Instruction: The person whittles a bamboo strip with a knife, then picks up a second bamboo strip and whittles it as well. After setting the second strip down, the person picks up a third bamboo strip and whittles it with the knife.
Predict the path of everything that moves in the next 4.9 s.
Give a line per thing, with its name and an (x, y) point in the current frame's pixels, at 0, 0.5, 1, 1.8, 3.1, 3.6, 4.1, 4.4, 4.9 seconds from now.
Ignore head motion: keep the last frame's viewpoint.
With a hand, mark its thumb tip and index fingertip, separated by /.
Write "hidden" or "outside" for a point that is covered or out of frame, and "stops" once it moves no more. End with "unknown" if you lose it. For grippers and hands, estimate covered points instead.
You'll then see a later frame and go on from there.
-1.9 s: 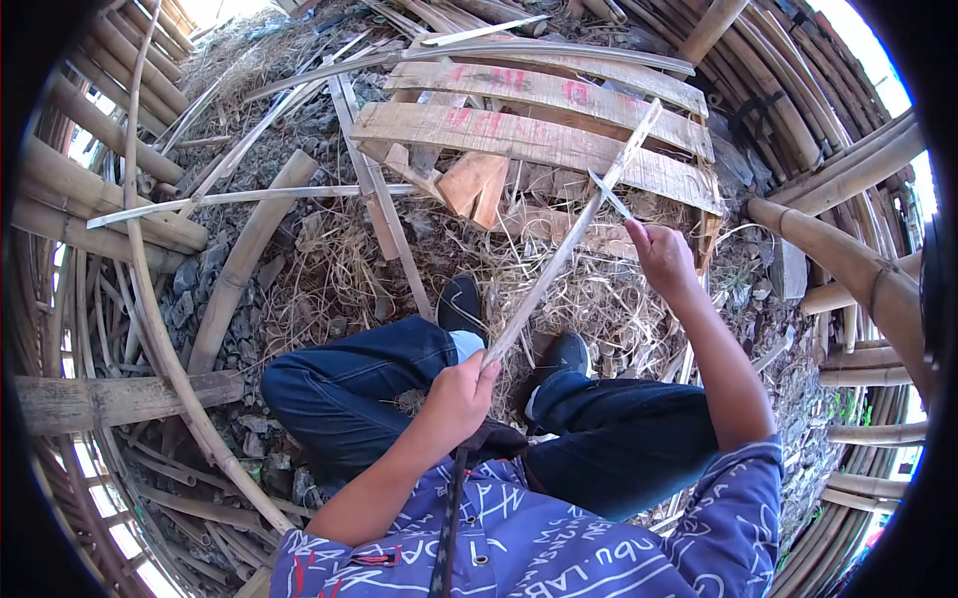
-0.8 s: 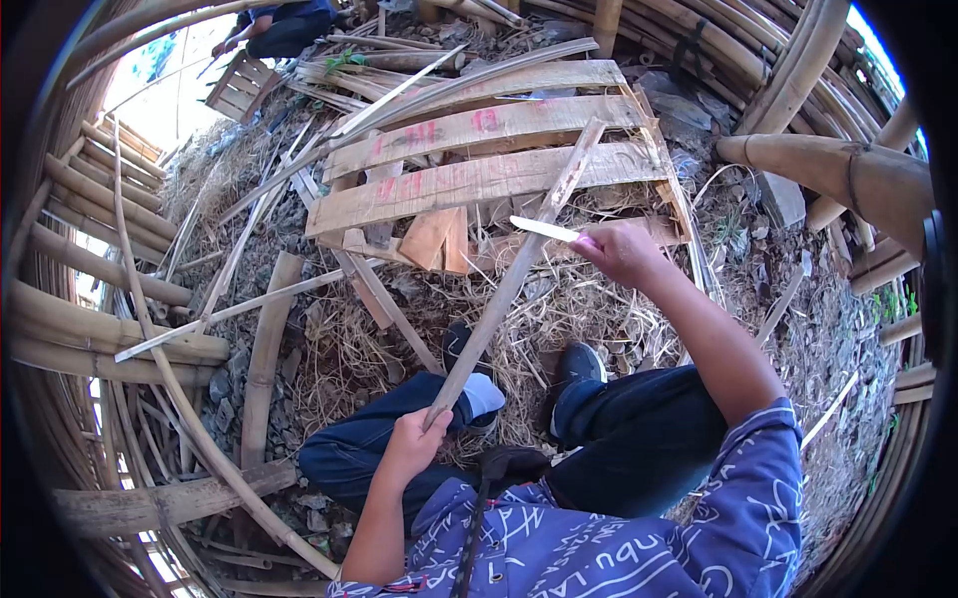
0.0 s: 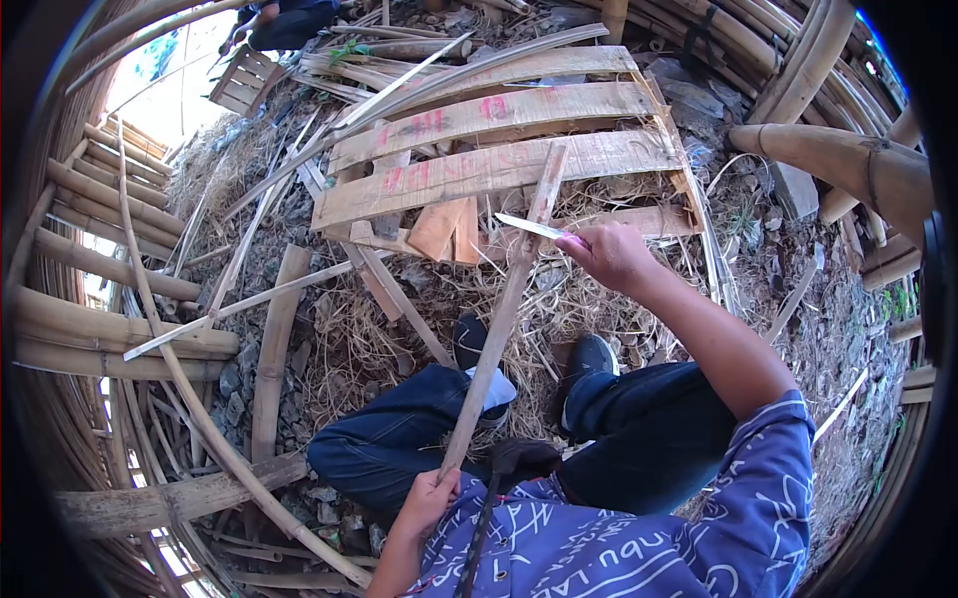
flat bamboo strip: (507, 303) (513, 306) (528, 306) (516, 307) (526, 307) (539, 314) (494, 323) (520, 337) (466, 344)
knife with pink handle: (555, 235) (546, 245) (635, 183) (579, 206) (590, 198) (615, 204) (641, 190) (642, 194) (679, 155)
left hand: (455, 465)/(454, 486) (460, 465)/(457, 488) (460, 473)/(460, 494) (468, 468)/(461, 494) (464, 464)/(457, 490) (460, 465)/(450, 490) (429, 486)/(419, 512) (425, 500)/(416, 523) (405, 415)/(391, 436)
right hand: (558, 240)/(576, 249) (544, 250)/(570, 253) (629, 187)/(650, 201) (578, 210)/(608, 222) (590, 205)/(621, 207) (615, 211)/(646, 213) (640, 193)/(660, 203) (642, 200)/(656, 206) (683, 149)/(692, 191)

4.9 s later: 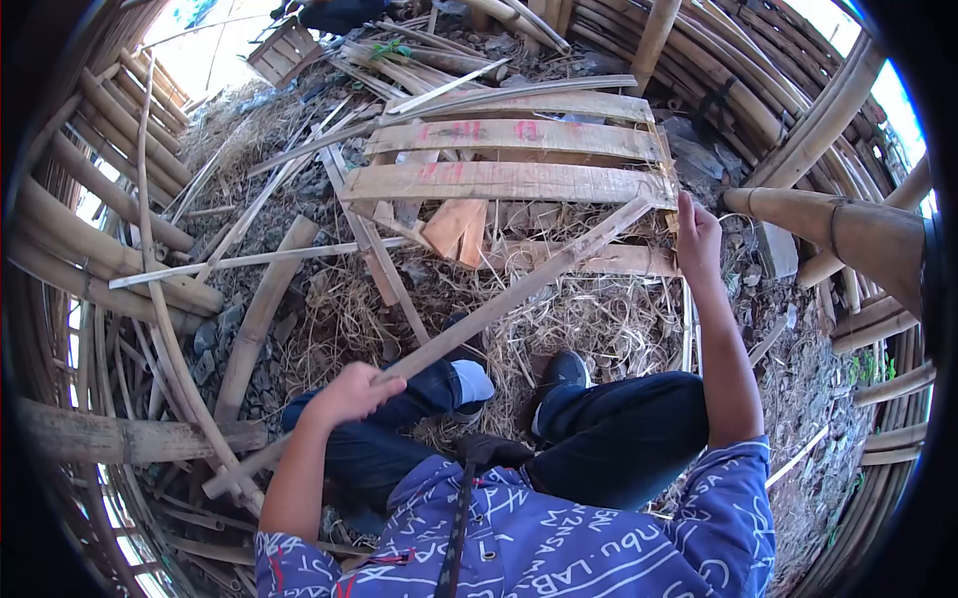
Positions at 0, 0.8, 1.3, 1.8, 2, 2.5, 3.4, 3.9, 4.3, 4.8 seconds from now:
flat bamboo strip: (472, 323) (447, 351) (447, 352) (460, 360) (454, 365) (460, 339) (466, 339) (467, 328) (482, 310) (476, 315)
knife with pink handle: (677, 194) (553, 285) (662, 248) (691, 262) (692, 265) (613, 234) (461, 371) (482, 372) (464, 353) (468, 359)
left hand: (403, 379)/(384, 399) (444, 368)/(427, 355) (355, 435)/(326, 397) (324, 431)/(308, 409) (328, 429)/(308, 413) (408, 447)/(407, 454) (417, 435)/(420, 453) (422, 434)/(426, 450) (427, 443)/(428, 459) (415, 443)/(418, 461)
right hand: (680, 189)/(682, 225) (510, 291)/(524, 309) (618, 239)/(625, 245) (659, 248)/(653, 256) (665, 245)/(659, 256) (587, 262)/(577, 280) (464, 378)/(493, 373) (484, 379)/(514, 378) (469, 362)/(496, 374) (470, 367)/(499, 365)

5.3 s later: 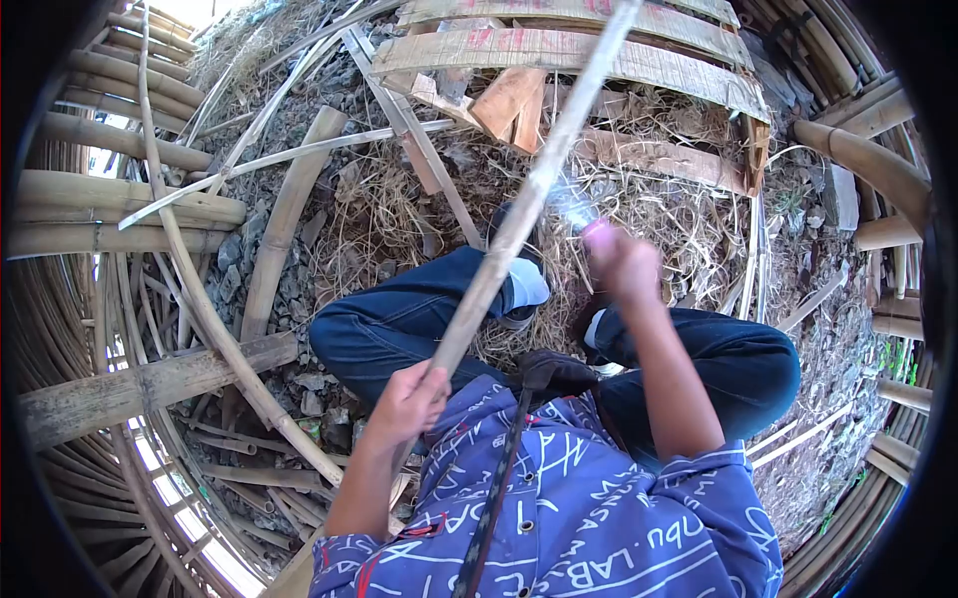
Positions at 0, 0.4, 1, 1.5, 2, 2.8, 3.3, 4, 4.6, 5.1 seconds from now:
flat bamboo strip: (527, 206) (516, 186) (566, 187) (568, 189) (562, 192) (560, 186) (558, 180) (552, 191) (556, 189) (554, 198)
knife with pink handle: (587, 224) (549, 231) (552, 250) (582, 242) (619, 218) (619, 172) (530, 259) (537, 253) (542, 253) (560, 256)
left hand: (441, 365)/(443, 388) (431, 362)/(434, 383) (459, 370)/(456, 388) (456, 380)/(454, 397) (443, 393)/(442, 411) (458, 386)/(457, 402) (453, 378)/(456, 399) (445, 383)/(447, 403) (440, 389)/(443, 412) (437, 399)/(440, 421)
right hand: (592, 233)/(612, 243) (553, 240)/(576, 261) (555, 262)/(598, 255) (581, 253)/(626, 245) (626, 223)/(662, 232) (619, 181)/(641, 201) (532, 270)/(572, 270) (537, 266)/(580, 255) (542, 267)/(587, 251) (564, 263)/(603, 252)

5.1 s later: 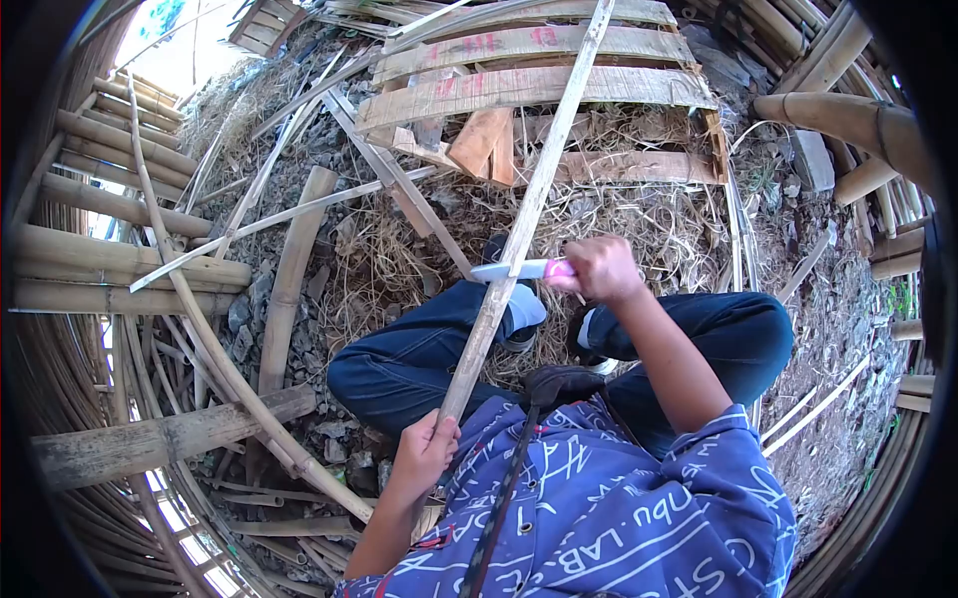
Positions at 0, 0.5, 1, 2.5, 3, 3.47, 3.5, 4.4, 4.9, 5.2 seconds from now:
flat bamboo strip: (528, 218) (503, 221) (563, 173) (523, 199) (527, 206) (555, 211) (555, 212) (539, 230) (553, 218) (549, 225)
knife with pink handle: (543, 269) (579, 209) (581, 191) (595, 152) (566, 199) (592, 138) (593, 138) (606, 133) (560, 203) (592, 136)
left hand: (451, 414)/(456, 434) (433, 419)/(434, 436) (500, 351)/(494, 370) (450, 404)/(433, 424) (457, 419)/(436, 431) stops
right hand: (548, 275)/(581, 260) (584, 212)/(603, 230) (588, 195)/(619, 204) (601, 158)/(618, 155) (571, 201)/(592, 199) (590, 148)/(611, 156) (593, 146)/(613, 154) (603, 147)/(630, 150) (565, 209)/(597, 205) (591, 143)/(614, 154)

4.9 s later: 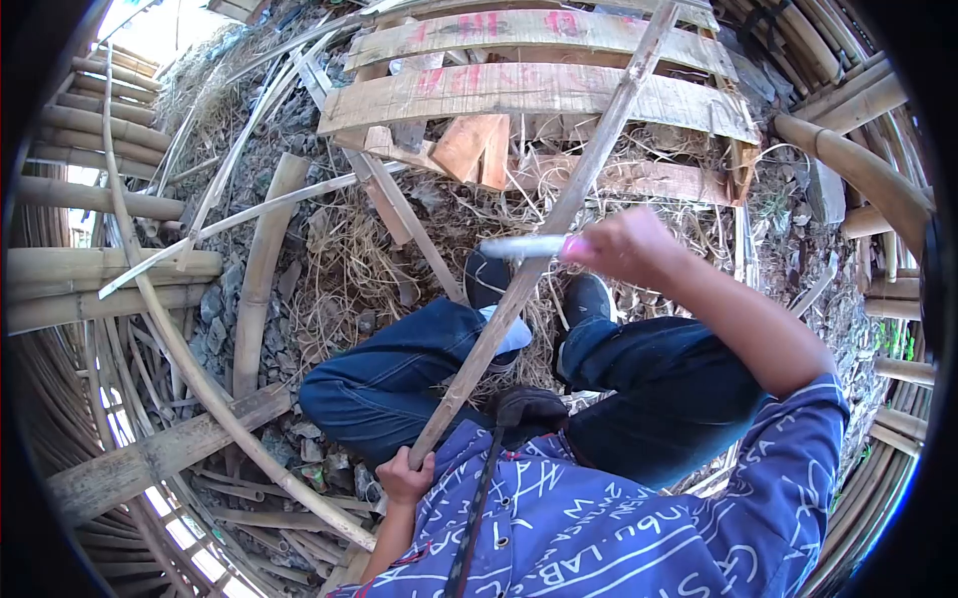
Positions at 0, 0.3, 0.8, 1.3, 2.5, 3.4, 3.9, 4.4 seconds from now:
flat bamboo strip: (548, 236) (542, 242) (549, 225) (548, 237) (533, 232) (528, 225) (525, 222) (530, 258)
knife with pink handle: (563, 245) (611, 163) (588, 234) (666, 146) (568, 209) (544, 234) (622, 136) (620, 192)
left hand: (432, 448)/(412, 459) (431, 449)/(411, 458) (433, 447)/(414, 458) (430, 447)/(412, 456) (429, 446)/(412, 456) (431, 446)/(412, 458) (430, 445)/(412, 457) (435, 484)/(415, 494)
right hand: (567, 254)/(606, 250) (610, 175)/(633, 186) (592, 244)/(626, 226) (664, 147)/(686, 169) (569, 214)/(610, 219) (549, 246)/(587, 238) (620, 141)/(649, 161) (621, 200)/(647, 206)

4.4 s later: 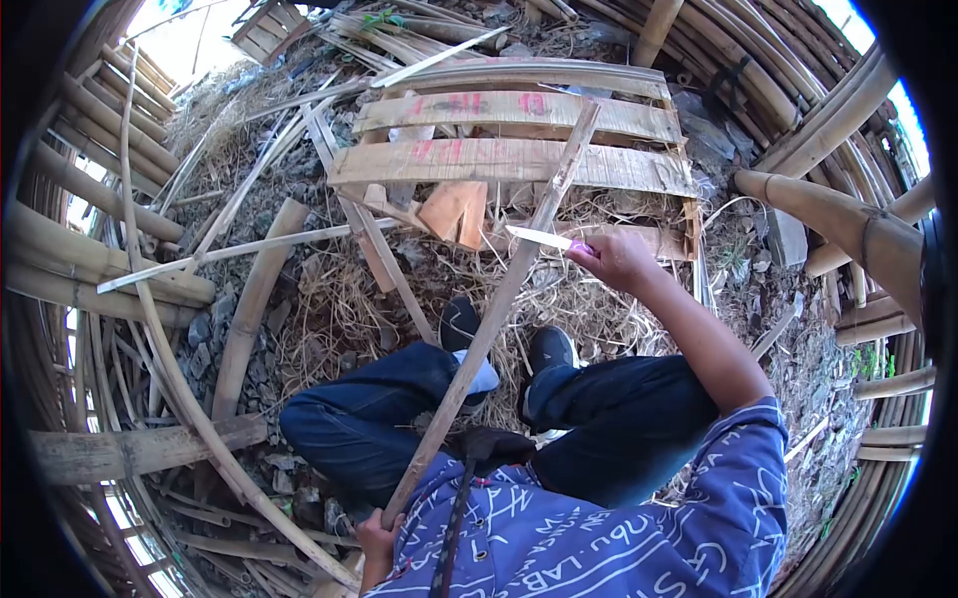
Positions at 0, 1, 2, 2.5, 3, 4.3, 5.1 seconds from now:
flat bamboo strip: (498, 309) (494, 336) (525, 313) (531, 307) (522, 312) (530, 308) (531, 315)
knife with pink handle: (569, 244) (570, 269) (598, 224) (613, 217) (689, 207) (629, 212) (639, 217)
left hand: (404, 511)/(384, 521) (495, 358)/(478, 370) (509, 366)/(497, 373) (514, 361)/(499, 375) (487, 380)/(471, 391) (486, 380)/(482, 407) (479, 401)/(485, 412)
right hand: (568, 250)/(593, 255) (566, 278)/(593, 273) (599, 226)/(621, 241) (611, 223)/(641, 231) (684, 207)/(696, 229) (626, 215)/(648, 236) (635, 220)/(655, 235)

